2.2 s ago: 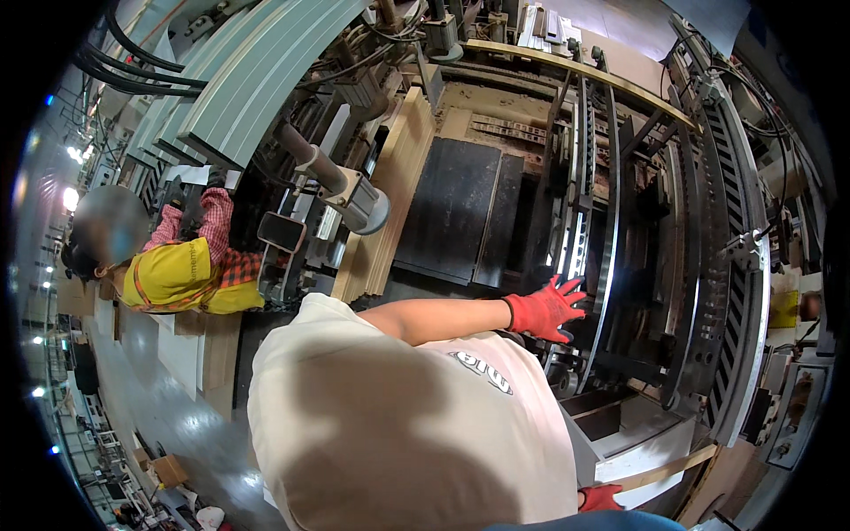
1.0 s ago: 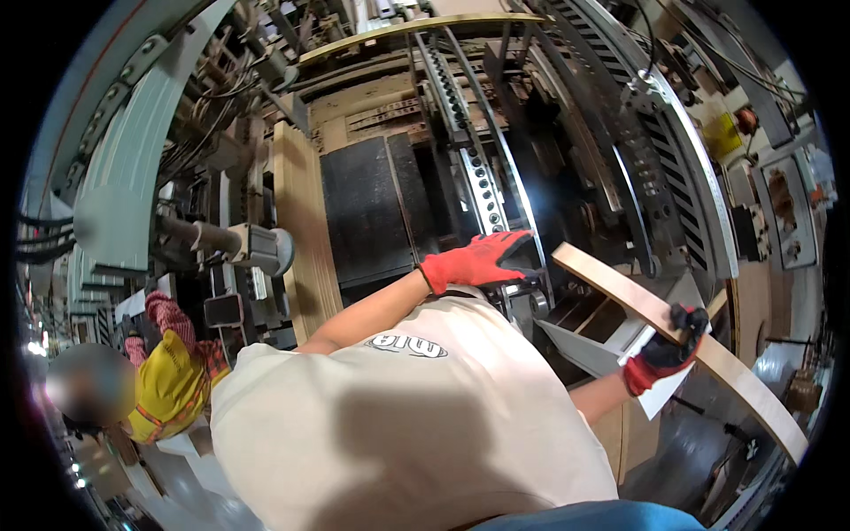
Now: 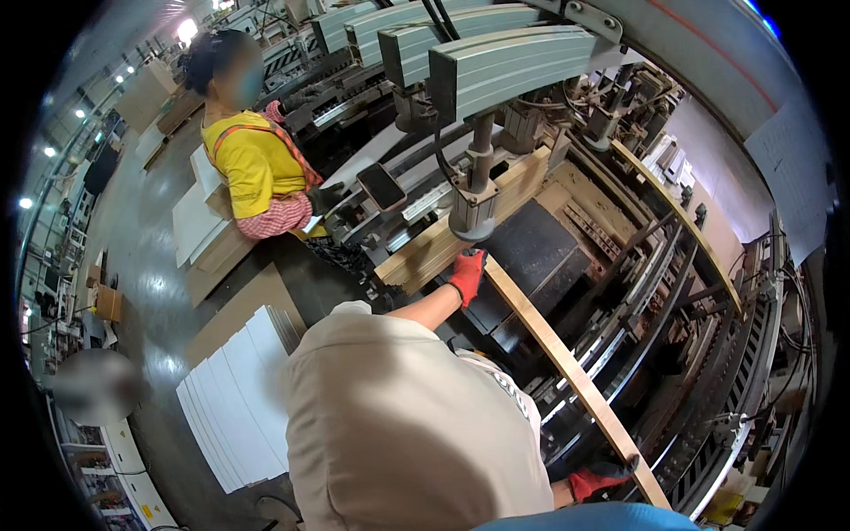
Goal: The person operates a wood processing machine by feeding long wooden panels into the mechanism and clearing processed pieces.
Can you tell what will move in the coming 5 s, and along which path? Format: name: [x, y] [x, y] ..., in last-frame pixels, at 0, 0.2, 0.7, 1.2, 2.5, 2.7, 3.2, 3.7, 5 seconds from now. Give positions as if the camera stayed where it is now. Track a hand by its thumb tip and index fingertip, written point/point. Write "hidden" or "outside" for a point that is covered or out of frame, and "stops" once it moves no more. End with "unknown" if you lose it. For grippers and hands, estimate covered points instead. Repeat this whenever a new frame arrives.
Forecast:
long light wooden strip: [574, 372] [578, 348] [597, 320] [601, 309] [612, 323] [617, 323] [607, 311] [601, 307] [608, 313]
left hand: [482, 248]/[481, 253] [480, 228]/[476, 221] [509, 245]/[497, 232] [526, 242]/[510, 219] [517, 226]/[508, 215] [532, 234]/[518, 222] [527, 230]/[514, 218] [527, 232]/[517, 218] [522, 230]/[508, 213]
right hand: [625, 453]/[628, 444] [631, 422]/[625, 412] [650, 382]/[640, 376] [659, 377]/[646, 378] [647, 371]/[644, 374] [658, 384]/[642, 389] [659, 376]/[644, 381] [660, 380]/[644, 386] [654, 376]/[648, 381]

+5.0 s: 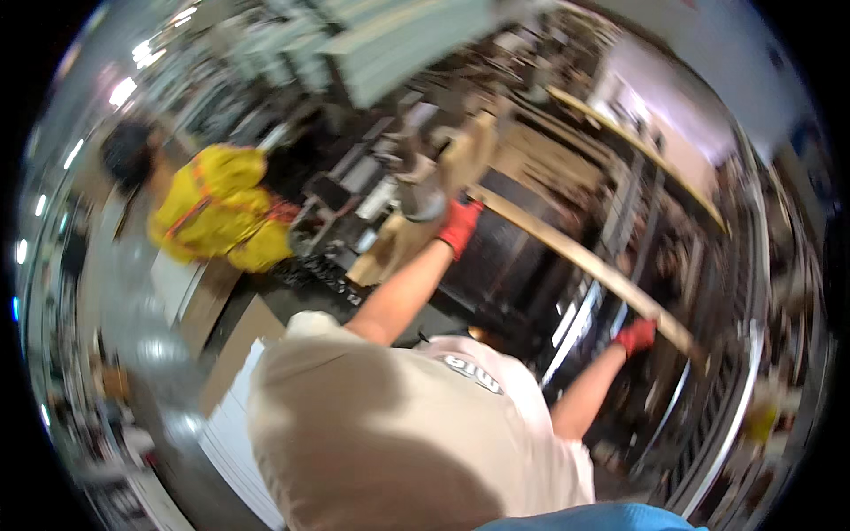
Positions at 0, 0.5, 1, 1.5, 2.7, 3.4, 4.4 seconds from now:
long light wooden strip: [588, 260] [575, 309] [619, 376] [627, 406] [523, 343] [567, 295] [603, 282]
left hand: [481, 199]/[464, 186] [456, 228]/[449, 222] [469, 250]/[464, 255] [507, 308]/[498, 298] [499, 239]/[489, 225] [458, 230]/[459, 229] [474, 199]/[467, 198]
right hand: [653, 313]/[648, 320] [641, 363]/[632, 355] [630, 404]/[646, 391] [646, 426]/[664, 429] [517, 381]/[544, 375] [591, 331]/[612, 325] [654, 316]/[664, 344]

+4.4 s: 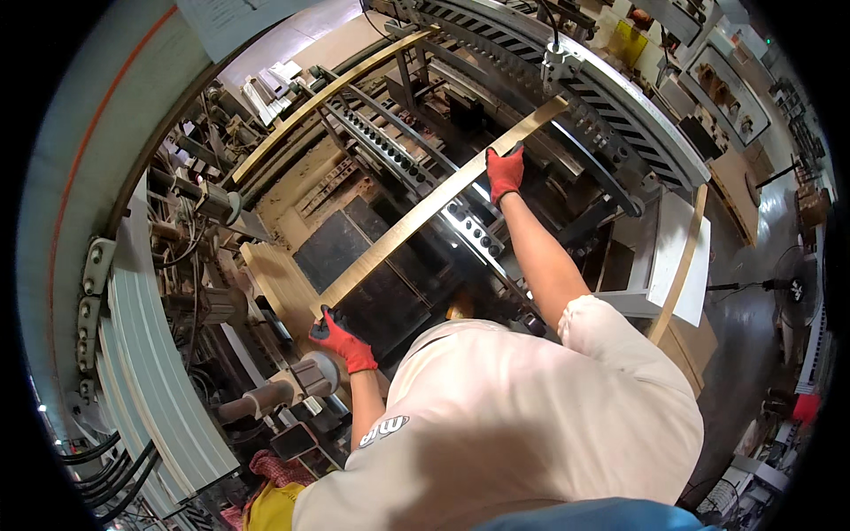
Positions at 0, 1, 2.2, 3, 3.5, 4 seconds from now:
long light wooden strip: [438, 199] [429, 195] [425, 195] [423, 201] [413, 212] [449, 218]
left hand: [322, 310]/[320, 316] [318, 302]/[308, 306] [328, 294]/[314, 307] [336, 288]/[320, 301] [404, 268]/[370, 239] [399, 311]/[374, 294]
right hand: [488, 148]/[519, 143] [485, 144]/[518, 139] [488, 138]/[519, 138] [505, 217]/[513, 198] [493, 209]/[503, 196] [496, 210]/[515, 194]

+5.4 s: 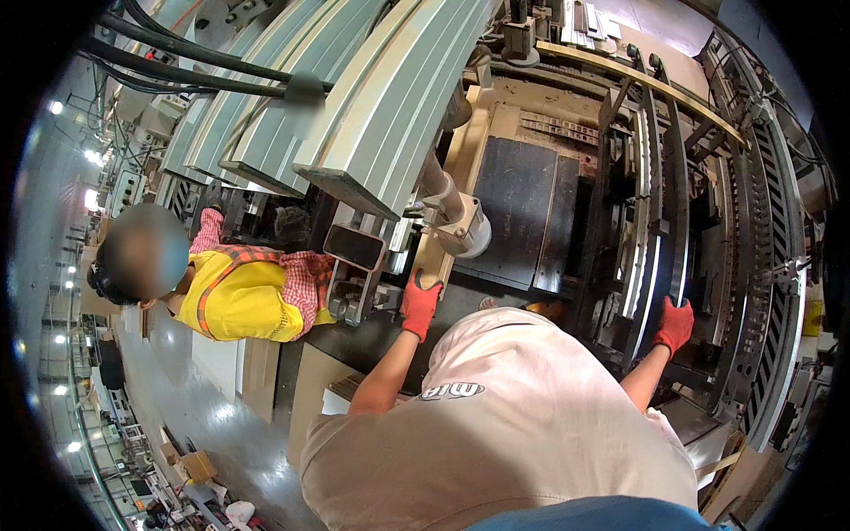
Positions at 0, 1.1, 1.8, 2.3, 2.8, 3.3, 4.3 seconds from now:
long light wooden strip: [462, 159] [426, 235] [422, 238] [408, 222] stops
left hand: [441, 285]/[422, 270] [430, 270]/[406, 257] [433, 269]/[413, 258] [431, 265]/[414, 258] stops

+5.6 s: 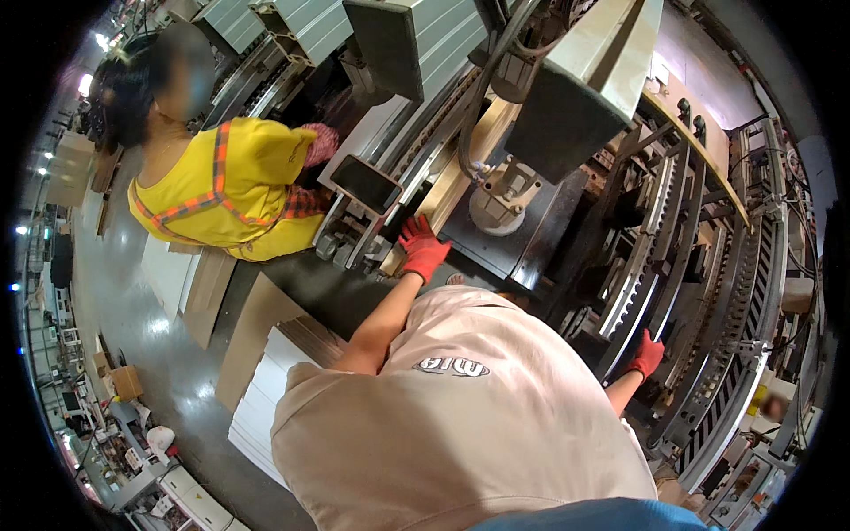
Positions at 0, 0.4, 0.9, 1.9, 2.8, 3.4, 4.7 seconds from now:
left hand: [450, 242]/[419, 213] [468, 290]/[466, 267] [463, 264]/[448, 224] [427, 231]/[409, 217] [478, 291]/[473, 262] [544, 324]/[561, 299] [602, 361]/[612, 353]
right hand: [646, 329]/[653, 336] [646, 329]/[652, 336] [647, 328]/[650, 331] [646, 329]/[650, 333] [649, 327]/[652, 329] [626, 365]/[634, 370] [572, 491]/[570, 507]

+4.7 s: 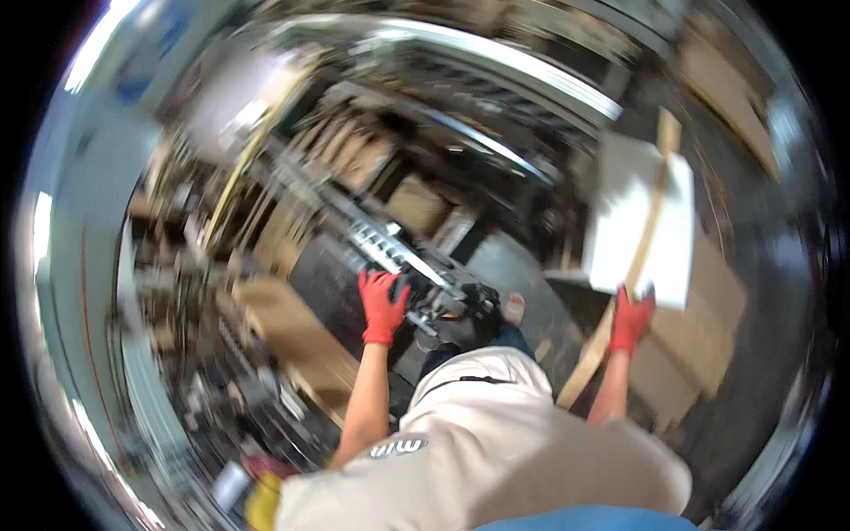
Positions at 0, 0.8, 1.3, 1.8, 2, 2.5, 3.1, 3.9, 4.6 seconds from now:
long light wooden strip: [635, 276] [538, 240] [395, 259] [339, 216] [348, 209] [329, 233] [334, 223] [334, 225] [338, 216]
left hand: [407, 287]/[400, 275] [389, 321]/[383, 289] [306, 349]/[315, 342] [277, 345]/[279, 340] [280, 333]/[278, 335] [280, 330]/[275, 347] [286, 310]/[278, 328] [287, 306]/[280, 326] [284, 308]/[272, 327]
right hand: [621, 288]/[651, 285] [525, 248]/[516, 228] [441, 204]/[445, 200] [369, 176]/[400, 154] [374, 166]/[406, 146] [369, 166]/[392, 148] [386, 148]/[416, 130] stops

